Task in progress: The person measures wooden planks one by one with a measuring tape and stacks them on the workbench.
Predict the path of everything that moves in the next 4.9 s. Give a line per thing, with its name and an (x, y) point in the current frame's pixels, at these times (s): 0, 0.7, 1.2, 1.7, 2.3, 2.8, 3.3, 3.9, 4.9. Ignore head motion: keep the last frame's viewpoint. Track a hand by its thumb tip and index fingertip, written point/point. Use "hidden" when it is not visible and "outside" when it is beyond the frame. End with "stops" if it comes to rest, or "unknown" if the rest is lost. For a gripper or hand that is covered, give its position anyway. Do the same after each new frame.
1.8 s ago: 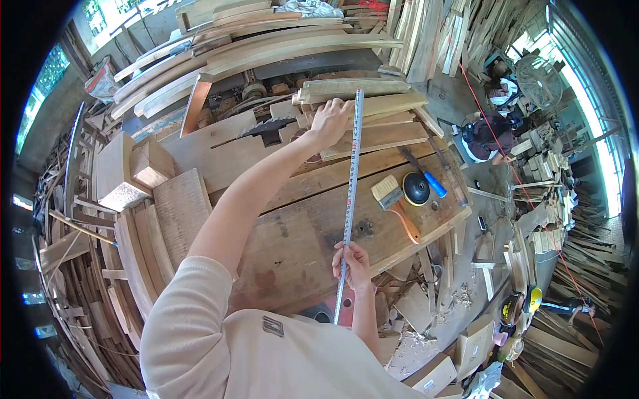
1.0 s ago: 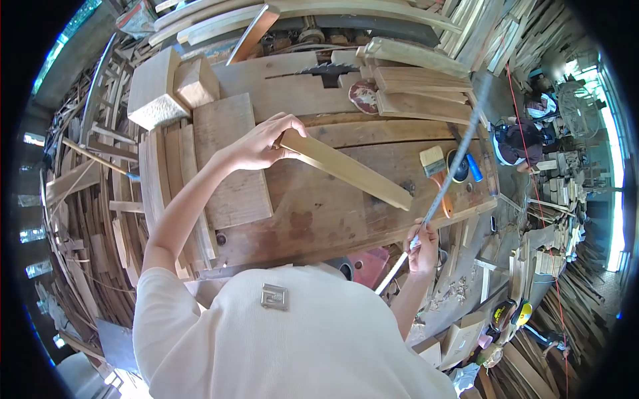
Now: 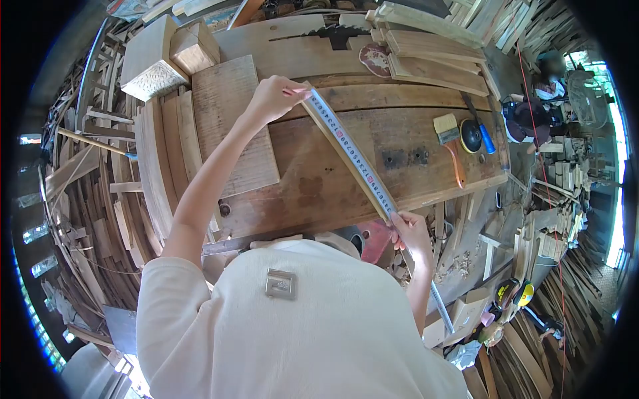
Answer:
measuring tape strip: (371, 180) (369, 177) (371, 178) (371, 176) (406, 172) (390, 170) (373, 167) (373, 173) (374, 182)
left hand: (307, 93)/(308, 89) (309, 93)/(304, 89) (309, 93)/(303, 90) (312, 93)/(304, 90) (327, 95)/(304, 85) (324, 82)/(315, 68) (316, 74)/(315, 71) (322, 77)/(315, 71) (322, 78)/(314, 72)
right hand: (393, 214)/(389, 225) (394, 214)/(390, 223) (394, 213)/(390, 219) (394, 213)/(390, 219) (406, 212)/(400, 217) (406, 212)/(399, 220) (392, 206)/(386, 216) (394, 214)/(387, 226) (392, 226)/(386, 234)

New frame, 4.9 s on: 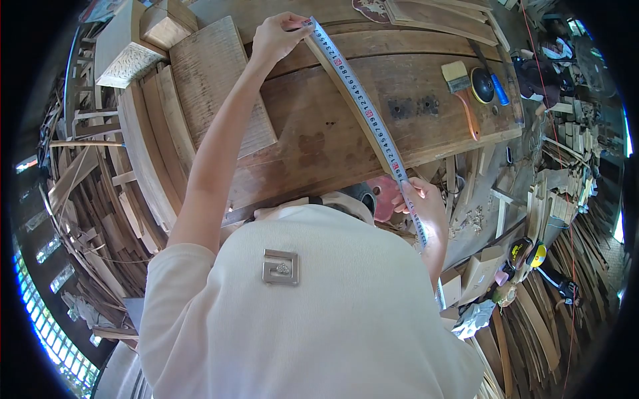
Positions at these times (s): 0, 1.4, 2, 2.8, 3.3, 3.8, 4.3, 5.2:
measuring tape strip: (381, 135) (428, 110) (454, 89) (374, 64) (375, 66) (376, 70) (372, 63) (426, 49)
yellowish wooden plank: (353, 108) (364, 102) (352, 70) (134, 183) (141, 164) (139, 162) (138, 163) (131, 168)
left hand: (312, 28)/(303, 23) (347, 76)/(350, 27) (359, 89)/(375, 68) (121, 180)/(125, 178) (127, 151)/(130, 146) (136, 151)/(136, 148) (132, 146)/(124, 148) (414, 4)/outside
right hand: (404, 182)/(398, 191) (422, 169)/(414, 173) (441, 146)/(434, 146) (392, 116)/(386, 122) (392, 117)/(385, 123) (394, 116)/(385, 123) (394, 117)/(384, 123) (423, 117)/(413, 121)

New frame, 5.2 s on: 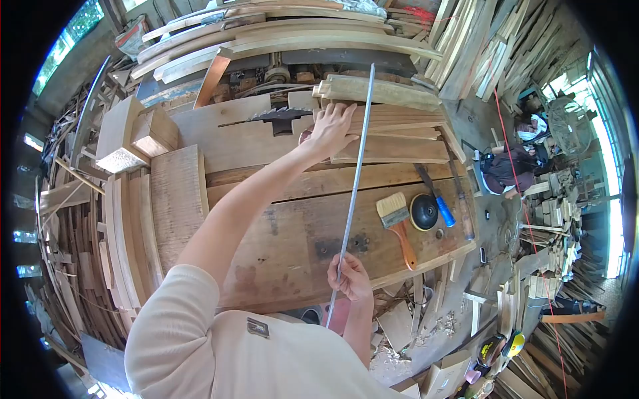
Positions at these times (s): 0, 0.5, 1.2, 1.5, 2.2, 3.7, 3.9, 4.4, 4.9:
measuring tape strip: (355, 190) (351, 199) (348, 231) (348, 221) (322, 242) (321, 233) stops
reddish-brown wooden plank: (389, 117) (352, 148) (299, 248) (291, 247) (293, 233) stops
left hand: (356, 137)/(352, 108) (321, 174)/(319, 145) (251, 269)/(247, 256) (244, 267)/(228, 238) (228, 248)/(221, 234) (237, 250)/(223, 235) stops
right hand: (344, 258)/(335, 261) (342, 261)/(334, 264) (349, 261)/(339, 265) (388, 261)/(387, 273) (393, 236)/(399, 244) (384, 226)/(391, 230) stops

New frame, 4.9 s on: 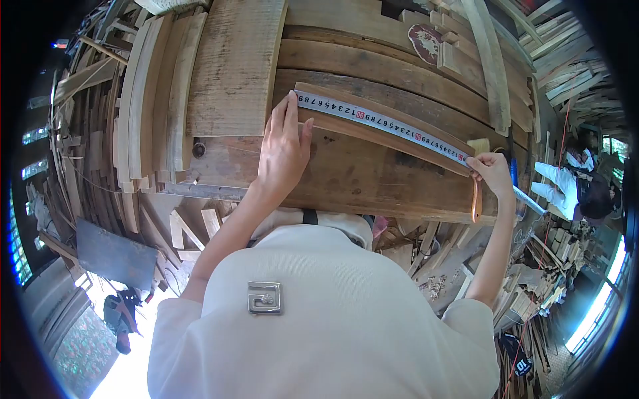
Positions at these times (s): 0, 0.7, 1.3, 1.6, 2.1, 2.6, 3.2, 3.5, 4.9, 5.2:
measuring tape strip: (414, 136) (464, 106) (448, 102) (429, 126) (409, 148) (415, 154) (414, 154) stops
reddish-brown wooden plank: (389, 119) (389, 126) (389, 127) (384, 136) (375, 141) (388, 145) stops
left hand: (308, 122)/(292, 93) (347, 134)/(366, 96) (347, 140)/(361, 108) (341, 148)/(353, 133) (277, 102)/(276, 93) (288, 102)/(278, 100) (289, 101)/(272, 106) (284, 103)/(276, 107) (288, 87)/(258, 61) (290, 88)/(253, 65)
right hand: (467, 160)/(469, 167) (495, 171)/(491, 182) (489, 162)/(486, 174) (483, 173)/(481, 182) (473, 182)/(474, 188) (468, 180)/(470, 189) stops

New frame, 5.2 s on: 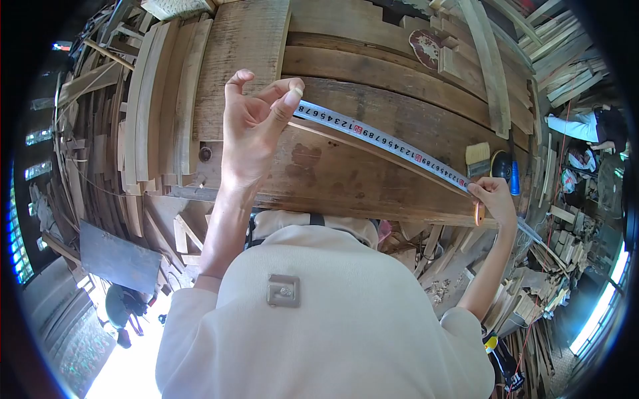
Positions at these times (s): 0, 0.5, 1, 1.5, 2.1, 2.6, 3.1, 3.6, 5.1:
measuring tape strip: (412, 154) (413, 154) (454, 130) (452, 130) (433, 116) (434, 113) (434, 114) (433, 115) (461, 173)
reddish-brown wooden plank: (379, 148) (379, 148) (379, 148) (379, 148) (379, 148) (379, 148) (379, 148) (379, 148) (374, 100)
left hand: (295, 94)/(260, 71) (286, 91)/(285, 78) (304, 83)/(302, 96) (360, 105)/(366, 103) (345, 87)/(357, 102) (351, 89)/(354, 90) (344, 79)/(358, 89) (348, 90)/(357, 82) (428, 93)/(426, 75)
right hand: (469, 186)/(470, 192) (468, 186)/(471, 194) (478, 205)/(473, 215) (455, 214)/(448, 221) (445, 196)/(437, 204) (447, 192)/(439, 202) (446, 194)/(437, 201) (445, 195)/(436, 204) (452, 248)/(444, 255)

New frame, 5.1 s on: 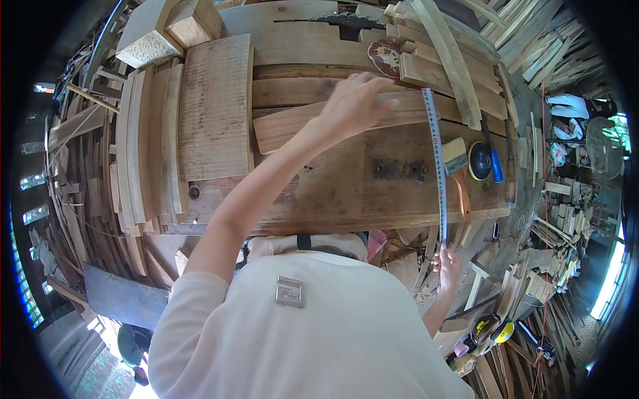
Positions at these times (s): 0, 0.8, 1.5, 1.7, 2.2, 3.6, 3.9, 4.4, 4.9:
measuring tape strip: (440, 172) (441, 177) (435, 155) (434, 153) (437, 169) (433, 181) (433, 181) (433, 179) (437, 168)
reddish-brown wooden plank: (341, 119) (344, 117) (344, 117) (344, 117) (343, 120) (164, 145) (164, 143) (155, 134) (155, 133)
left hand: (390, 103)/(386, 86) (428, 108)/(418, 94) (428, 109)/(417, 92) (428, 108)/(418, 92) (408, 133)/(409, 76) (179, 144)/(156, 115) (180, 146)/(161, 114) (168, 130)/(145, 111) (182, 119)/(156, 95)
right hand: (443, 246)/(437, 254) (443, 192)/(440, 195) (429, 121)/(422, 126) (429, 121)/(423, 126) (435, 131)/(427, 132) (444, 139)/(435, 136) stops

